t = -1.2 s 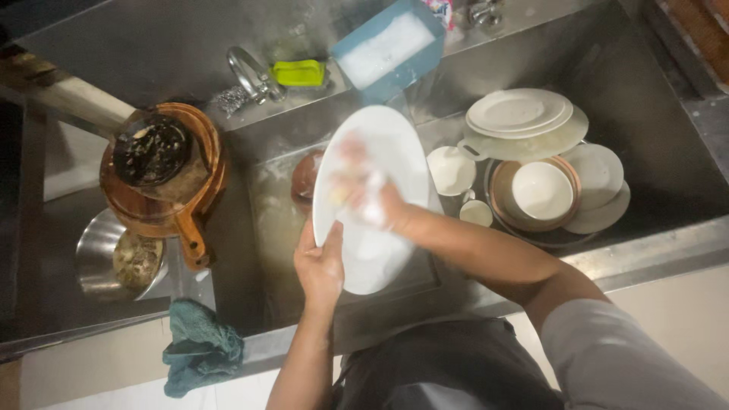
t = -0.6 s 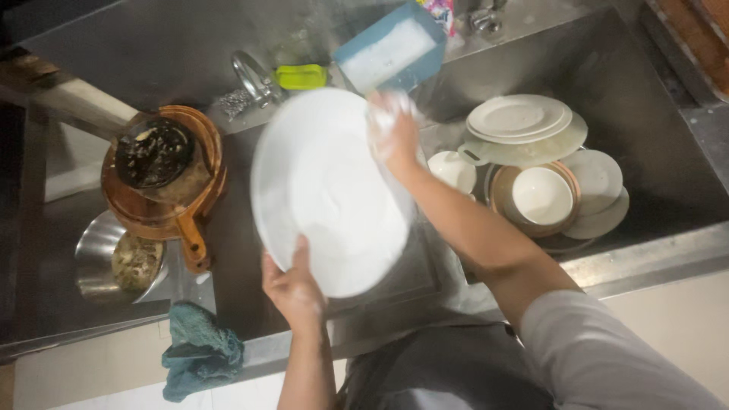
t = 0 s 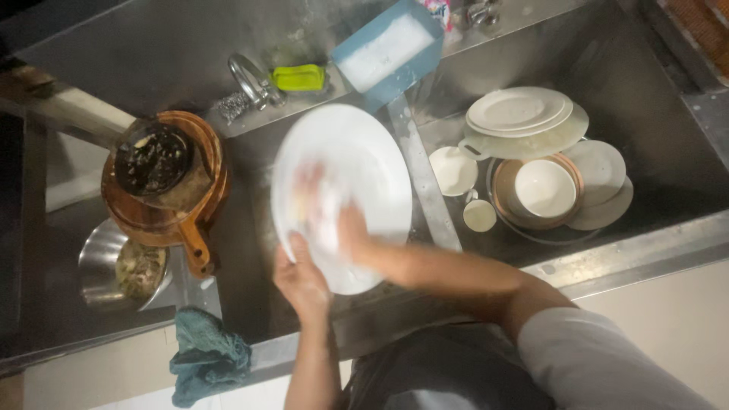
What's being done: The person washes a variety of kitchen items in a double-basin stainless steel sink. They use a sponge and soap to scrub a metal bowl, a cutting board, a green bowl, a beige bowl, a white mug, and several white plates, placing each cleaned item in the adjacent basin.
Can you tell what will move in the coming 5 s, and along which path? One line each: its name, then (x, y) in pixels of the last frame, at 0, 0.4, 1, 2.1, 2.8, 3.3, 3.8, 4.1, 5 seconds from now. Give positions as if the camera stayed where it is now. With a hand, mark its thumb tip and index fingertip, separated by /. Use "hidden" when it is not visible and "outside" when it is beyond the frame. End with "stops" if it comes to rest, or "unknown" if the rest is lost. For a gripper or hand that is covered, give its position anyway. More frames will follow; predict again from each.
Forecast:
large white plate: (342, 199) (348, 194) (352, 217) (344, 216) (542, 124) (544, 116) (546, 111) (516, 111) (516, 111)
soapy yellow-green sponge: (310, 205) (331, 156) (406, 130) (408, 250) (577, 180) hidden hidden hidden (346, 217)
medium cream plate: hidden hidden hidden hidden hidden hidden hidden (332, 244) (379, 186)
left hand: (293, 236)/(298, 231) (291, 241)/(299, 234) (293, 257)/(302, 255) (311, 253)/(313, 243) (330, 232)/(338, 227) (311, 267)/(305, 278) (342, 269)/(335, 277) (322, 265)/(311, 270) (332, 209)/(329, 204)
right hand: (327, 194)/(322, 167) (328, 168)/(325, 142) (379, 160)/(369, 138) (403, 227)/(362, 220) (583, 155)/(580, 149) (557, 148)/(571, 134) (579, 128)/(593, 121) (482, 58)/(487, 46) (371, 217)/(354, 211)

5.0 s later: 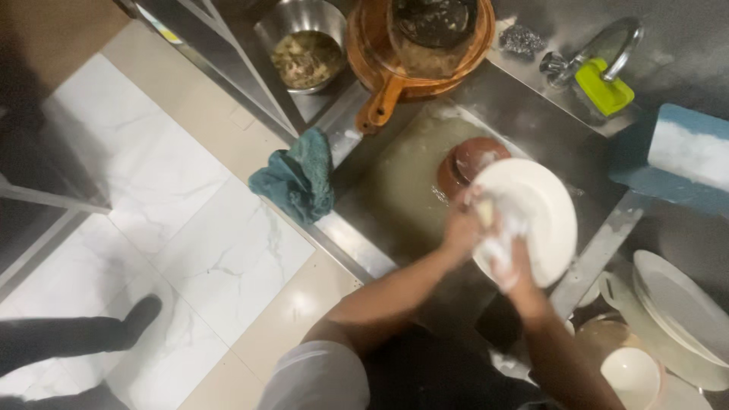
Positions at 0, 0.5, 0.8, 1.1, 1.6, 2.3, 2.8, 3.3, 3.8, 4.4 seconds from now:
soapy yellow-green sponge: (487, 216) (487, 250) (540, 203) (558, 236) (600, 256) (614, 368) (666, 368) (716, 367) outside (616, 234)
medium cream plate: (524, 223) (515, 211) (538, 238) (488, 204) (462, 229) (579, 274) (710, 340) (700, 319) (692, 298) (692, 298)
left hand: (484, 198)/(481, 190) (485, 189)/(487, 184) (514, 216)/(513, 204) (449, 189)/(440, 174) (450, 215)/(438, 199) (506, 237)/(504, 238) (381, 222)/(372, 224) (459, 257)/(452, 257) (450, 219)/(446, 219) (492, 225)/(497, 224)
right hand: (504, 240)/(500, 221) (491, 240)/(500, 219) (529, 208)/(546, 188) (550, 242)/(570, 222) (615, 249)/(592, 224) (629, 360)/(624, 342) outside (721, 343)/outside outside (602, 231)/(621, 223)

